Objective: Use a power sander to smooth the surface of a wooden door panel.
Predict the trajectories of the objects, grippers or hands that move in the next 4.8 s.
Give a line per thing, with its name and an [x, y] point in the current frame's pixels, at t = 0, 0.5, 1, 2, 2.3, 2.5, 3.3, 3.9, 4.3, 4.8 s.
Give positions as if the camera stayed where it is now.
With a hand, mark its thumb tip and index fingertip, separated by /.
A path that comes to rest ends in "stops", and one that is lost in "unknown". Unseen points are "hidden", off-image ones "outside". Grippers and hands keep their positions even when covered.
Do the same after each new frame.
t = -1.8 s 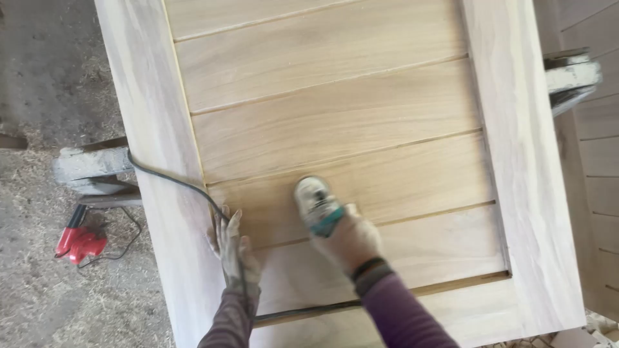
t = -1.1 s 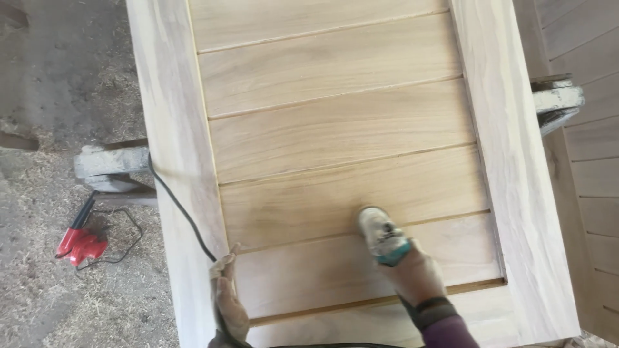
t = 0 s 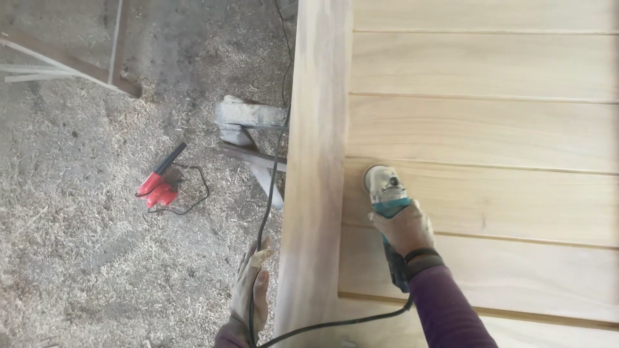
teal corded power sander: [390, 208] [437, 249] [382, 243] [508, 279] [420, 267] [381, 258] [528, 281] [388, 267] [442, 288] [386, 279]
left hand: [263, 269]/[271, 252] [276, 266]/[282, 251] [281, 266]/[288, 248] [321, 258]/[317, 234] [323, 256]/[321, 235] [314, 255]/[312, 235] [316, 256]/[314, 237] [311, 255]/[311, 236] stops
right hand: [373, 216]/[401, 212] [415, 256]/[434, 248] [366, 248]/[392, 245] [488, 270]/[502, 277] [408, 277]/[432, 273] [375, 273]/[397, 265] [506, 275]/[519, 282] [380, 275]/[405, 272] [419, 296]/[445, 289] [372, 297]/[396, 283]

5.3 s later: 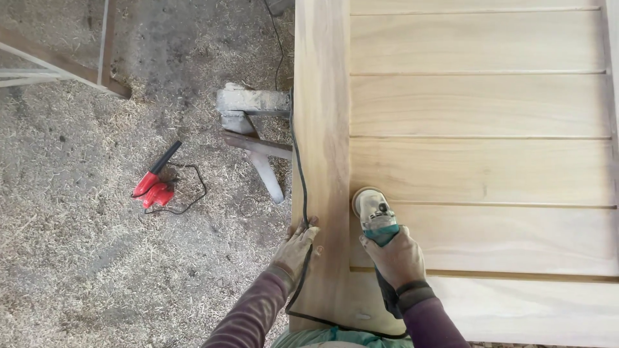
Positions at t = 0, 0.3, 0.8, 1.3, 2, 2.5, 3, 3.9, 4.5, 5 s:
teal corded power sander: [380, 232] [378, 248] [412, 269] [381, 238] [493, 259] [384, 258] [418, 253] [421, 265] [404, 270] [482, 274]
left hand: [318, 247]/[317, 229] [319, 247]/[317, 229] [319, 245]/[317, 228] [315, 242]/[315, 226] [322, 244]/[320, 224] [320, 242]/[318, 223] [321, 243]/[318, 223] [321, 242]/[317, 224] [364, 241]/[356, 218] [424, 296]/[418, 264]
right hand: [364, 237]/[392, 238] [362, 255]/[390, 253] [395, 280]/[422, 275] [372, 253]/[397, 245] [476, 253]/[490, 261] [377, 275]/[399, 262] [404, 263]/[429, 257] [408, 275]/[432, 267] [402, 288]/[417, 272] [474, 292]/[491, 277]

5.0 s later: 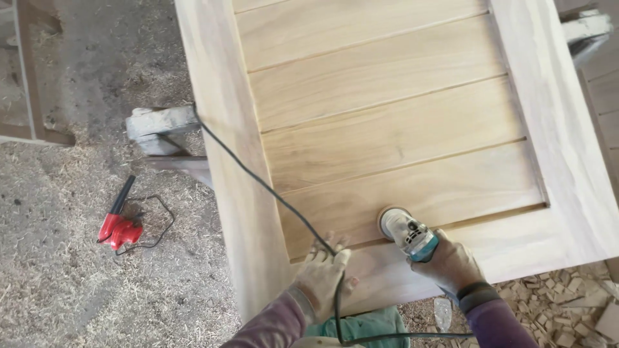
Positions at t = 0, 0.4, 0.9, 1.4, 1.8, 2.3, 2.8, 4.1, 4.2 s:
teal corded power sander: [417, 242] [462, 222] [489, 212] [377, 223] [353, 237] [479, 212] [389, 214] [472, 181] [484, 179]
left hand: [354, 281]/[346, 250] [335, 270]/[324, 247] [329, 267]/[321, 247] [307, 272]/[303, 246] [289, 270]/[287, 246] [319, 242]/[310, 223] [308, 246]/[298, 228] [338, 213]/[325, 193] [340, 213]/[324, 193]
right hand: [411, 262]/[426, 242] [454, 242]/[466, 229] [468, 210]/[482, 210] [366, 237]/[390, 229] [349, 251]/[359, 223] [463, 225]/[472, 217] [385, 221]/[400, 215] [463, 197]/[485, 188] [470, 196]/[492, 188]

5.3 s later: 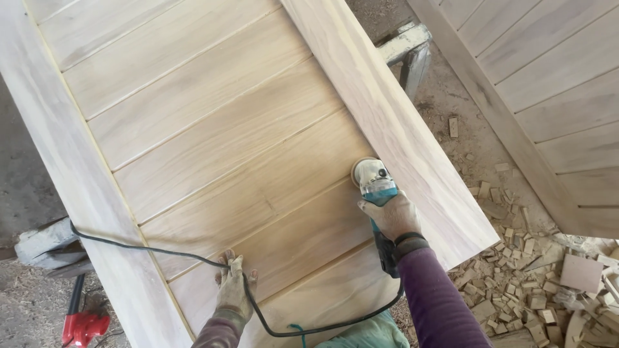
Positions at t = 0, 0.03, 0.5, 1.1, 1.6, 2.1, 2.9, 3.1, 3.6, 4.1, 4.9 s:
teal corded power sander: [379, 197] [377, 197] [341, 235] [371, 187] [388, 209] [387, 211] [334, 238] [371, 216] [399, 227] [400, 243] [399, 241]
right hand: [363, 205]/[389, 201] [361, 206]/[386, 202] [336, 252]/[359, 237] [357, 193]/[385, 188] [371, 215]/[393, 211] [370, 216]/[391, 215] [333, 254]/[352, 240] [361, 229]/[385, 222] [382, 236]/[405, 233] [382, 249]/[406, 247] [382, 248]/[405, 245]

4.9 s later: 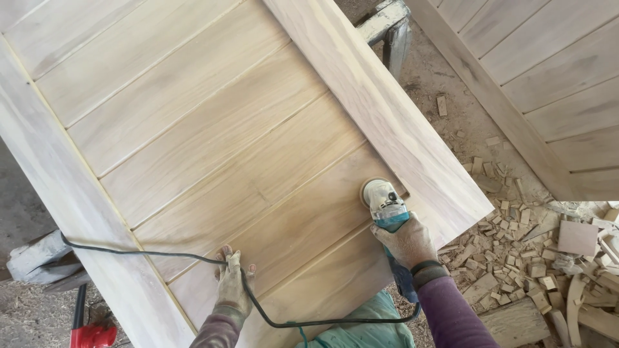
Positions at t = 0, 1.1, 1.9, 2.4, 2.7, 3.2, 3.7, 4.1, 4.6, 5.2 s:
teal corded power sander: [391, 219] [338, 245] [345, 213] [272, 280] [339, 235] [352, 203] [234, 293] [322, 278] [300, 316] [415, 233]
left hand: [251, 269]/[236, 252] [249, 279]/[234, 261] [250, 279]/[236, 261] [221, 297]/[205, 283] [235, 287]/[218, 273] [252, 289]/[237, 273] outside/[201, 342] [233, 345]/[219, 328] [225, 339]/[215, 326] [280, 333]/[267, 322]
right hand: [375, 228]/[397, 223] [344, 264]/[356, 240] [338, 230]/[360, 215] [287, 298]/[292, 270] [346, 252]/[356, 229] [339, 220]/[350, 205] [240, 318]/[254, 288] [312, 305]/[332, 280] [302, 338]/[315, 308] [403, 251]/[413, 238]

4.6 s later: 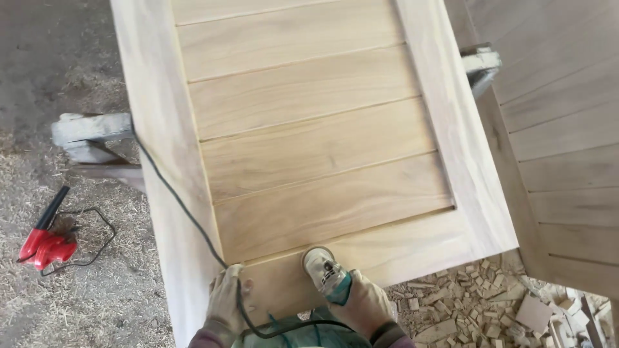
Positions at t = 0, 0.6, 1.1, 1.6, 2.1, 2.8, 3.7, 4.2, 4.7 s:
teal corded power sander: [332, 280] [447, 242] [461, 247] [394, 265] [327, 282] [236, 305] [341, 280] [348, 266] [253, 303]
left hand: [252, 281]/[242, 267] [303, 293]/[290, 281] [300, 306]/[290, 292] outside/[249, 328] outside/[220, 346] outside [258, 328]/[245, 306] [252, 329]/[240, 309] [207, 327]/[203, 308]
right hand: [330, 301]/[348, 278] [433, 254]/[442, 247] [445, 239]/[464, 253] [375, 265]/[390, 263] [309, 288]/[325, 280] [231, 325]/[256, 302] [331, 299]/[354, 280] [335, 276]/[349, 266] [253, 321]/[273, 297]

